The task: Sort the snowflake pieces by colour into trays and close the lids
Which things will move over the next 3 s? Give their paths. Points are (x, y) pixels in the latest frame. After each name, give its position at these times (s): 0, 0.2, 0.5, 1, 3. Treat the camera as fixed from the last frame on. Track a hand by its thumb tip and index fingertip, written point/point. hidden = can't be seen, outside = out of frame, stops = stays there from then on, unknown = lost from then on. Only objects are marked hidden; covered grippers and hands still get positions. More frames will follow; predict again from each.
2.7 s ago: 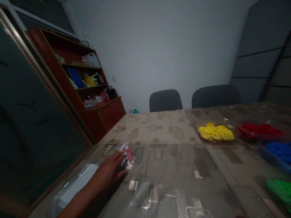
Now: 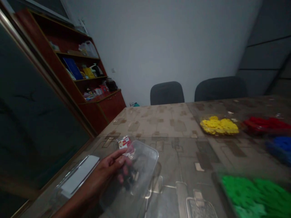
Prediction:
plain clear plastic lid: (131, 180) (152, 176) (184, 183) (198, 189) (200, 187)
left hand: (129, 157)/(131, 151) (148, 149)/(150, 143) (181, 156)/(187, 152) (180, 157)/(187, 150) unknown

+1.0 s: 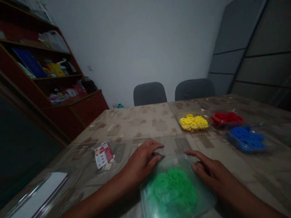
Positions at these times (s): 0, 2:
right hand: (191, 165)/(183, 156) (205, 185)/(210, 198)

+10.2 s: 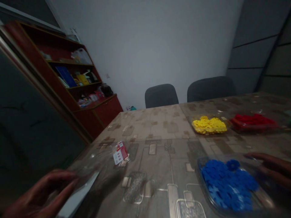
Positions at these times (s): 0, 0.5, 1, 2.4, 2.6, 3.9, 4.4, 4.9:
clear tray of blue snowflake pieces: (230, 185) (225, 183) (230, 186) (234, 189) (234, 189) (234, 187) (233, 189) (242, 195)
clear lid with red and white label: hidden (198, 170) (231, 172) (234, 182) (235, 182) (240, 191) (243, 195) (241, 188)
right hand: (258, 164)/(245, 156) (265, 168)/(243, 162) (257, 162)/(240, 150) (242, 154)/(234, 160) (243, 154)/(233, 158) (259, 155)/(239, 151) (259, 158)/(240, 154) (253, 153)/(236, 152)

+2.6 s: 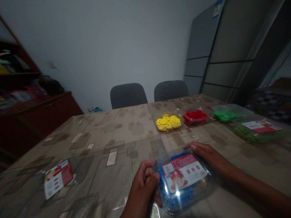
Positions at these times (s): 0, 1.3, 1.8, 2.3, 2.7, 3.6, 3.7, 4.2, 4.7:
clear tray of blue snowflake pieces: (182, 180) (181, 180) (181, 182) (186, 185) (181, 177) stops
clear lid with red and white label: (184, 172) (186, 180) (188, 183) (187, 178) (180, 167) (180, 167) (180, 168) stops
right hand: (189, 145)/(184, 150) (197, 145)/(187, 143) (197, 147)/(187, 146) (195, 143)/(185, 144) (197, 145)/(186, 149) (184, 138)/(182, 146) (183, 138)/(181, 146) (178, 139)/(182, 148) (178, 140)/(182, 148)

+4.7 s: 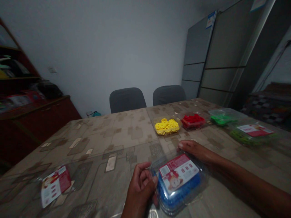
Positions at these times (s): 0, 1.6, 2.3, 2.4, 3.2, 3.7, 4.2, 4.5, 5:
clear tray of blue snowflake pieces: (179, 182) (178, 183) (182, 184) (183, 184) (203, 150) (204, 146) (213, 139) (213, 136) (211, 136)
clear lid with red and white label: (179, 173) (179, 173) (183, 176) (185, 176) (206, 143) (207, 140) (217, 134) (216, 132) (215, 131)
left hand: (157, 173)/(149, 167) (155, 163)/(151, 171) (157, 164)/(155, 171) (159, 165)/(157, 170) (140, 181)/(137, 173) unknown
right hand: (177, 144)/(180, 153) (176, 145)/(181, 151) (196, 160)/(193, 164) (199, 159)/(196, 163) (214, 159)/(205, 148) (218, 152)/(207, 151) (229, 145)/(215, 143) (229, 144)/(215, 140) (217, 150)/(209, 142)

